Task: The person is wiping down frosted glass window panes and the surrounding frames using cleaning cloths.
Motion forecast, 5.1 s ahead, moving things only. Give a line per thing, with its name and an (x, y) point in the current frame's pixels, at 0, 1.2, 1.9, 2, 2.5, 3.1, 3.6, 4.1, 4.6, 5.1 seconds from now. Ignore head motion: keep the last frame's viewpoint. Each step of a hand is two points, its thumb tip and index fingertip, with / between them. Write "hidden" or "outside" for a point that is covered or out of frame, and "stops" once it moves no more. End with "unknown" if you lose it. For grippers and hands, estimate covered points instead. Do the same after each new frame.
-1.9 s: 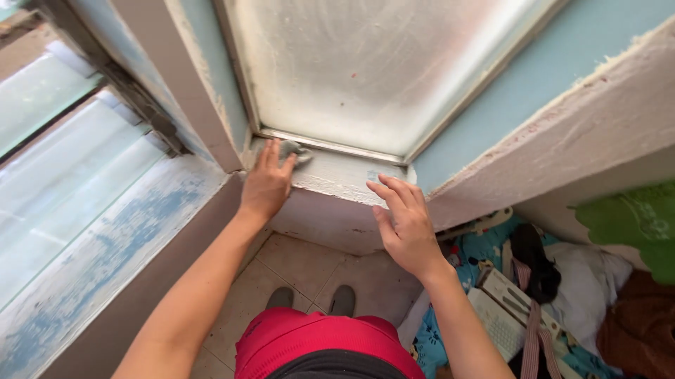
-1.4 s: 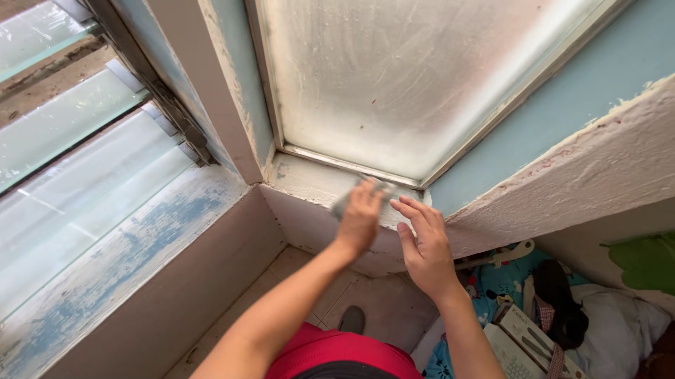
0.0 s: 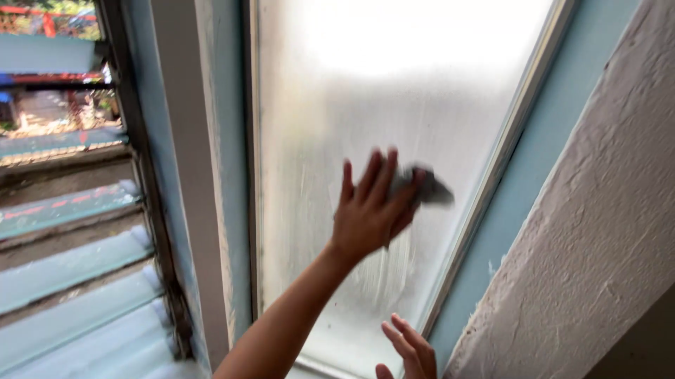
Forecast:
gray cleaning cloth: (411, 189) outside (430, 119) (418, 35) (359, 280) (391, 79) (354, 280) (351, 248) (366, 193) (372, 50)
left hand: (417, 203)/(420, 171) outside (442, 140)/(448, 99) (424, 51)/(420, 36) (363, 276)/(372, 255) (407, 113)/(397, 79) (353, 291)/(365, 275) (343, 219)/(344, 206) (349, 190)/(353, 166) (344, 68)/(345, 20)
right hand: (379, 359)/(386, 328) (408, 262)/(431, 236) (415, 283)/(437, 254) (413, 283)/(436, 254) (380, 283)/(393, 255) (399, 286)/(412, 259) (373, 285)/(385, 259) (363, 231)/(383, 220) (379, 202)/(373, 188) (346, 84)/(363, 37)

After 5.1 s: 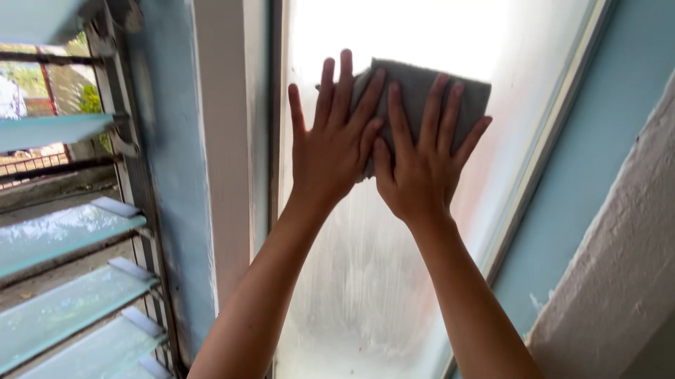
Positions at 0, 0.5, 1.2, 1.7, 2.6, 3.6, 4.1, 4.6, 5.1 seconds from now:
gray cleaning cloth: (406, 111) (358, 274) (402, 61) (358, 348) (338, 375) outside (340, 301) (383, 97) outside
left hand: (380, 129)/(377, 81) (342, 289)/(332, 258) (377, 94)/(354, 47) (346, 370)/(334, 339) outside/(317, 374) outside (317, 338)/(301, 297) (346, 136)/(321, 84) outside
right hand: (376, 142)/(393, 97) (350, 295)/(356, 263) (386, 96)/(399, 52) (357, 368)/(359, 340) outside/(331, 371) outside (319, 323)/(327, 291) (338, 130)/(361, 69) outside

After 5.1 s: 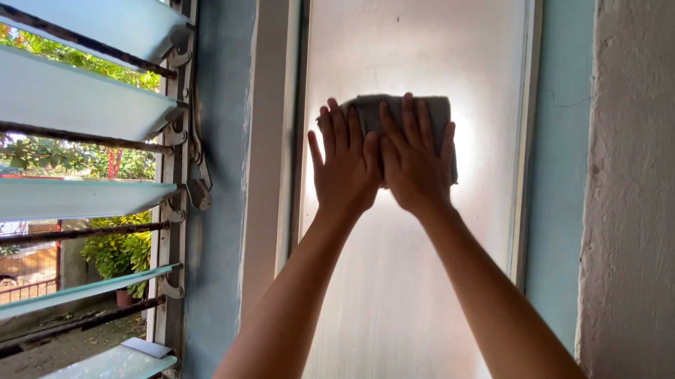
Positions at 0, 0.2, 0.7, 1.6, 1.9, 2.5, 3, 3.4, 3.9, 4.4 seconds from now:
gray cleaning cloth: (392, 132) (393, 90) (400, 92) (435, 167) (351, 208) (358, 208) (354, 250) (431, 310) outside outside
left hand: (370, 136)/(343, 107) (376, 97)/(354, 63) (385, 104)/(367, 71) (361, 307)/(347, 256) (345, 339)/(321, 292) (350, 373)/(321, 325) outside outside outside/(331, 376) outside
right hand: (380, 142)/(384, 104) (392, 98)/(393, 62) (396, 107)/(404, 69) (392, 173)/(428, 133) (315, 226)/(334, 180) (329, 224)/(344, 183) (328, 270)/(347, 232) (392, 314)/(426, 281) outside outside

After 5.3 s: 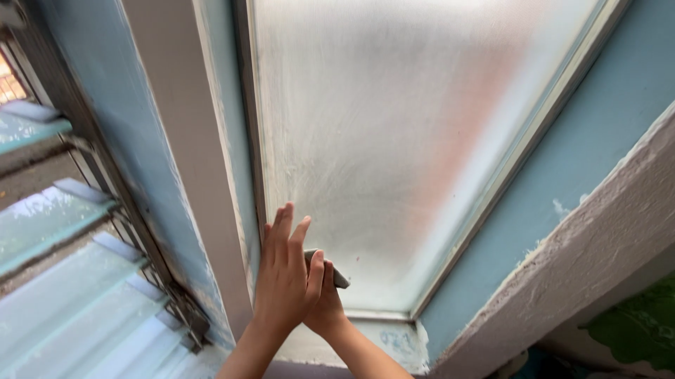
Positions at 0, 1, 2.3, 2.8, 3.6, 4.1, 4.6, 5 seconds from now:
gray cleaning cloth: (327, 272) (518, 95) hidden hidden hidden hidden hidden hidden
left hand: (317, 253)/(302, 218) (320, 255)/(311, 230) unknown
right hand: (287, 283)/(290, 258) (485, 108)/(560, 68) unknown

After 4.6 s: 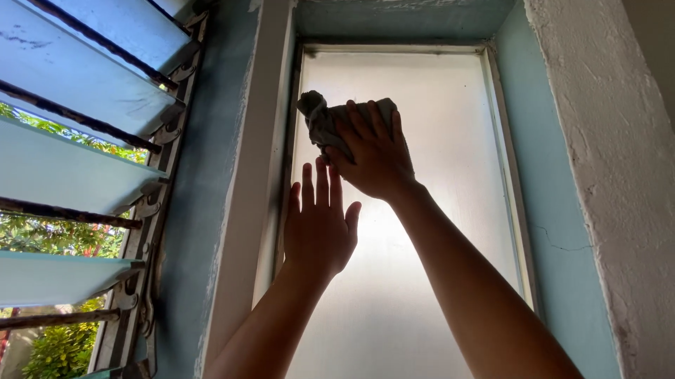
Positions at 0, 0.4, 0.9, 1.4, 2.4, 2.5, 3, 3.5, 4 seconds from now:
gray cleaning cloth: (346, 124) (422, 109) (445, 110) (385, 145) (318, 87) (316, 94) (310, 213) (374, 236) (464, 276)
left hand: (358, 204)/(333, 164) (365, 205)/(332, 167) (368, 200)/(338, 161) (370, 204)/(337, 164) (384, 244)/(348, 195) (380, 251)/(345, 205) outside/(347, 336) outside outside
right hand: (330, 156)/(341, 114) (385, 112)/(420, 83) (411, 126)/(441, 94) (360, 161)/(378, 122) (297, 83)/(301, 64) (297, 117)/(296, 78) (284, 242)/(298, 204) (341, 271)/(368, 219) (420, 309)/(454, 264)

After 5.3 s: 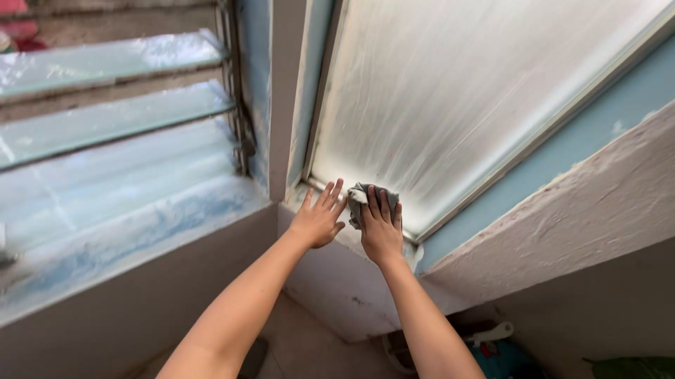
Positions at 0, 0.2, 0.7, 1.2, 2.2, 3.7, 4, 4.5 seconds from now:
gray cleaning cloth: (372, 204) (370, 221) (296, 234) (121, 356) hidden outside outside hidden
navy blue cloth: hidden hidden hidden hidden hidden outside outside (260, 332)
left hand: (342, 225)/(346, 196) (335, 240)/(335, 208) (267, 271)/(256, 231) outside unknown
right hand: (361, 219)/(361, 197) (352, 233)/(351, 214) (309, 247)/(301, 230) (149, 351)/(122, 336) unknown

